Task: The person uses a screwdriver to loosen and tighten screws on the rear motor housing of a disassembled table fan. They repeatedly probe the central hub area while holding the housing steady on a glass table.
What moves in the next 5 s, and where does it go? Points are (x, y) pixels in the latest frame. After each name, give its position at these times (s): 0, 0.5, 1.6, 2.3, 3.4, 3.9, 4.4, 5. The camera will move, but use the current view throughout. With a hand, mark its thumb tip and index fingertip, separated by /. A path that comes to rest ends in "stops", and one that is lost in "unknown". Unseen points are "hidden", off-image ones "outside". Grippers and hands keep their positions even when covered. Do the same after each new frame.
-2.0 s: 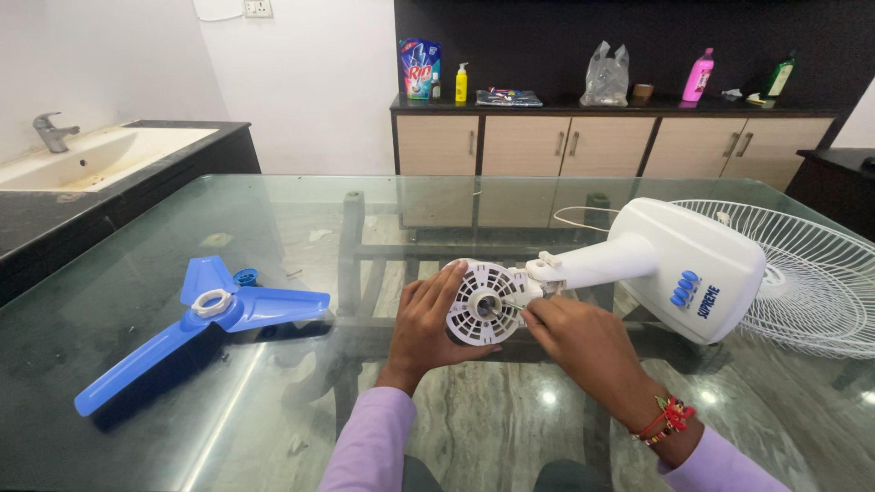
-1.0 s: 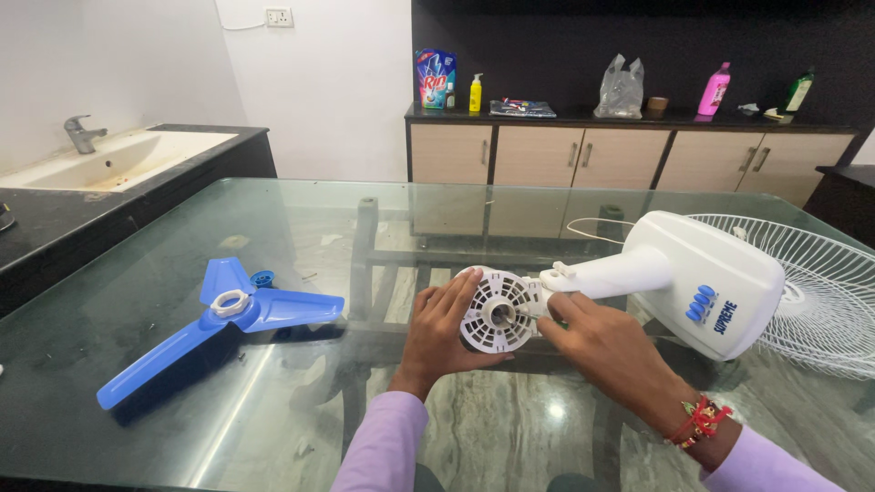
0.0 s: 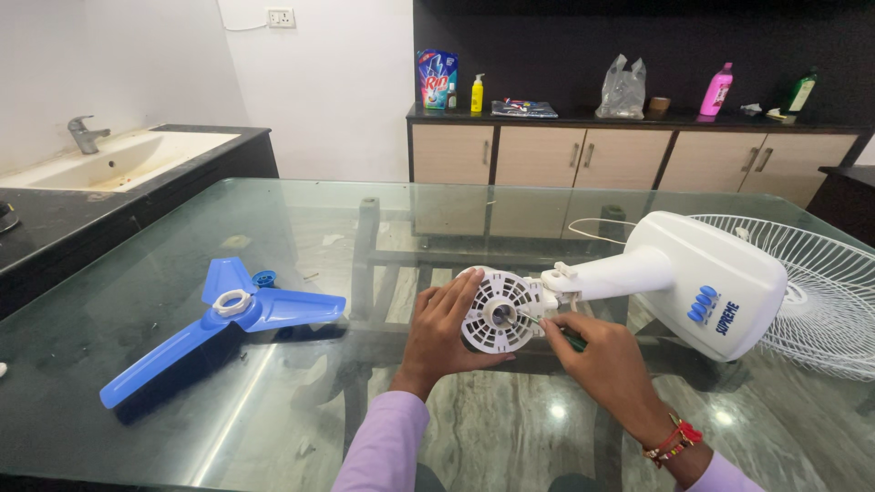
green-handled screwdriver: (561, 332) (538, 317) (561, 334) (556, 321) (568, 322) (563, 326) (561, 326) (535, 315)

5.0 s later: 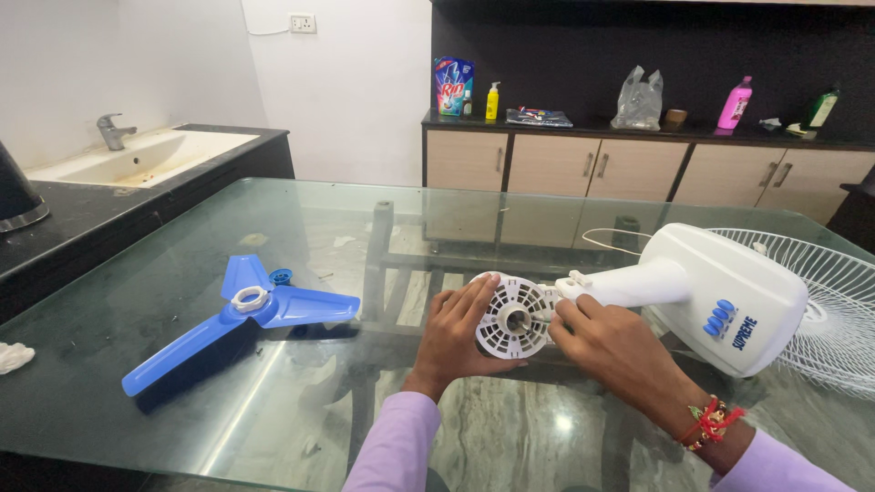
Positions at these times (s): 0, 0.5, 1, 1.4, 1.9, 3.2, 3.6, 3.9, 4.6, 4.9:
green-handled screwdriver: (552, 323) (582, 325) (572, 335) (574, 332) (572, 330) (598, 327) (612, 329) (656, 361) (663, 360) (670, 375)
right hand: (576, 339)/(568, 327) (573, 331)/(577, 321) (563, 337)/(566, 331) (565, 336)/(568, 331) (562, 332)/(565, 324) (587, 330)/(590, 320) (602, 327)/(605, 320) (647, 366)/(655, 366) (639, 357)/(654, 352) (582, 307)/(587, 290)

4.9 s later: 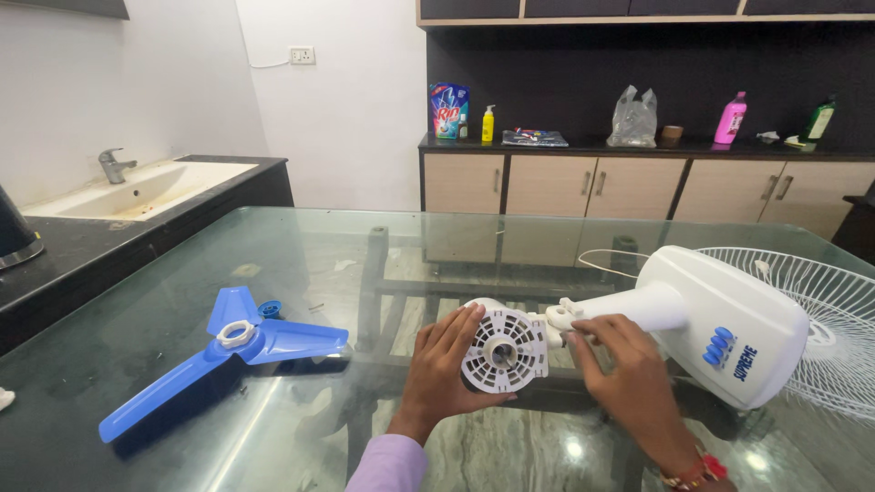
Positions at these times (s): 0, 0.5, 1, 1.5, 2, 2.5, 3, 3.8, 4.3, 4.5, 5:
green-handled screwdriver: (670, 415) (684, 449) stops
right hand: (573, 343)/(577, 326) (576, 340)/(579, 323) (530, 391)/(552, 323) (532, 384)/(549, 323) (526, 372)/(533, 343) (525, 369)/(526, 349) (523, 366)/(523, 351) (524, 366)/(522, 350) (544, 358)/(546, 343) (555, 358)/(557, 343) (551, 361)/(552, 346)

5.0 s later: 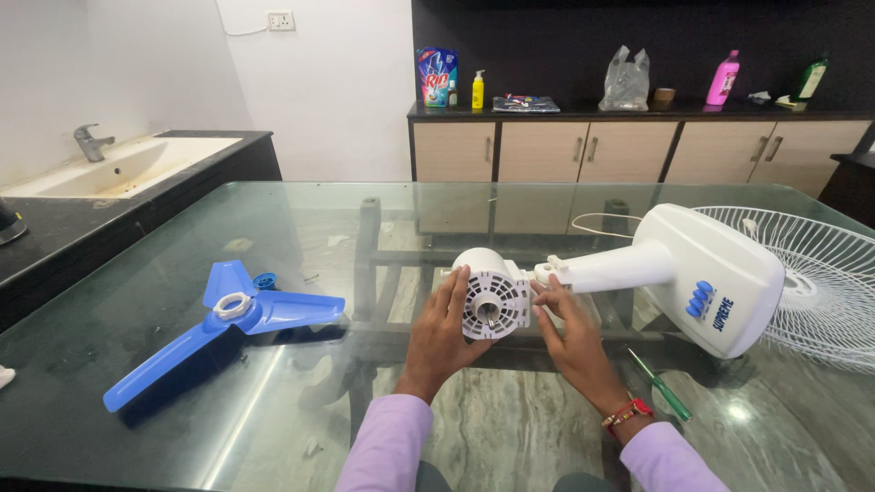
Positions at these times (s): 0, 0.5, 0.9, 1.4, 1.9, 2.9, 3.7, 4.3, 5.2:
small metal screw: hidden hidden hidden (540, 293) (522, 304) (450, 302) (262, 355) (259, 359) (244, 358)
left hand: (493, 336)/(463, 267) (486, 345)/(465, 270) (487, 368)/(461, 268) (498, 334)/(476, 283) (516, 313)/(514, 298) (449, 303)/(447, 294) (262, 362)/(255, 357) (257, 361)/(251, 358) (237, 359)/(232, 354)
right hand: (537, 312)/(538, 298) (531, 316)/(531, 312) (552, 301)/(548, 293) (553, 298)/(544, 288) (531, 315)/(529, 294) (535, 303)/(534, 291) (498, 324)/(496, 312) (496, 339)/(489, 324) (498, 339)/(492, 325)

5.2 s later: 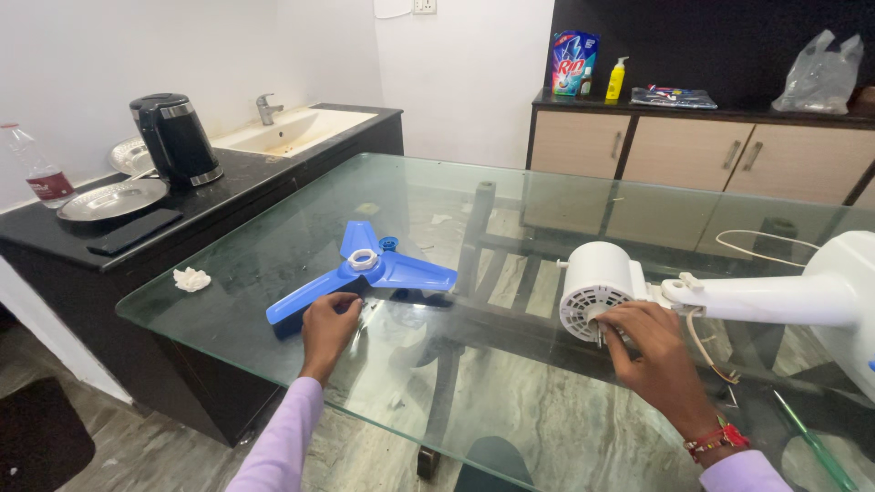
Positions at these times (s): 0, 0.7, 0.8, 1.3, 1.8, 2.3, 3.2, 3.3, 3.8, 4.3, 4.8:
left hand: (357, 301)/(354, 297) (362, 305)/(358, 301) (364, 306)/(356, 298) (414, 287)/(402, 273) (538, 287)/(535, 249) (531, 276)/(542, 272) (534, 305)/(550, 300) (542, 305)/(548, 297) (754, 398)/(740, 312) (721, 378)/(718, 305) (582, 306)/(561, 256)
right hand: (604, 335)/(601, 319) (606, 330)/(605, 317) (619, 329)/(616, 313) (664, 302)/(666, 292) (675, 303)/(678, 294) (673, 305)/(674, 291) (764, 296)/(762, 281) (794, 293)/(794, 282) (751, 317)/(694, 299) (807, 341)/(748, 329) (778, 412)/(809, 393)

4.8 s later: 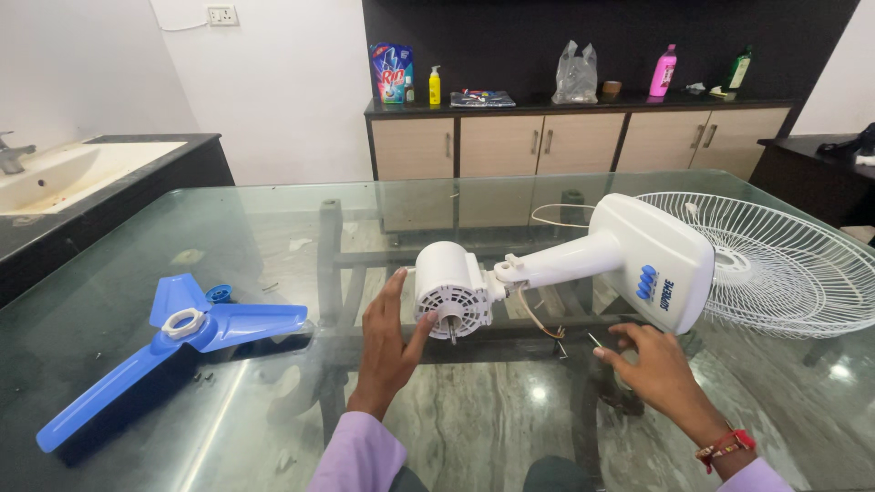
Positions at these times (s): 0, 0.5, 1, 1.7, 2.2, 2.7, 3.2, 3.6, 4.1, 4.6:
green-handled screwdriver: (606, 350) (609, 335) (566, 263) (532, 277) (538, 283) (565, 281) (571, 285) (539, 325) (517, 322) (501, 322)
left hand: (432, 315)/(402, 272) (438, 323)/(409, 279) (416, 313)/(412, 321) (436, 349)/(411, 284) (444, 360)/(447, 272) (457, 330)/(442, 272) (461, 307)/(445, 268) (459, 279)/(444, 254) (467, 293)/(441, 243) (430, 336)/(396, 237)
right hand: (602, 353)/(617, 330) (607, 338)/(614, 329) (570, 262)/(574, 249) (531, 273)/(536, 261) (526, 278)/(533, 269) (542, 273)/(550, 266) (550, 276)/(551, 268) (495, 305)/(505, 268) (477, 316)/(485, 266) (493, 315)/(490, 270)

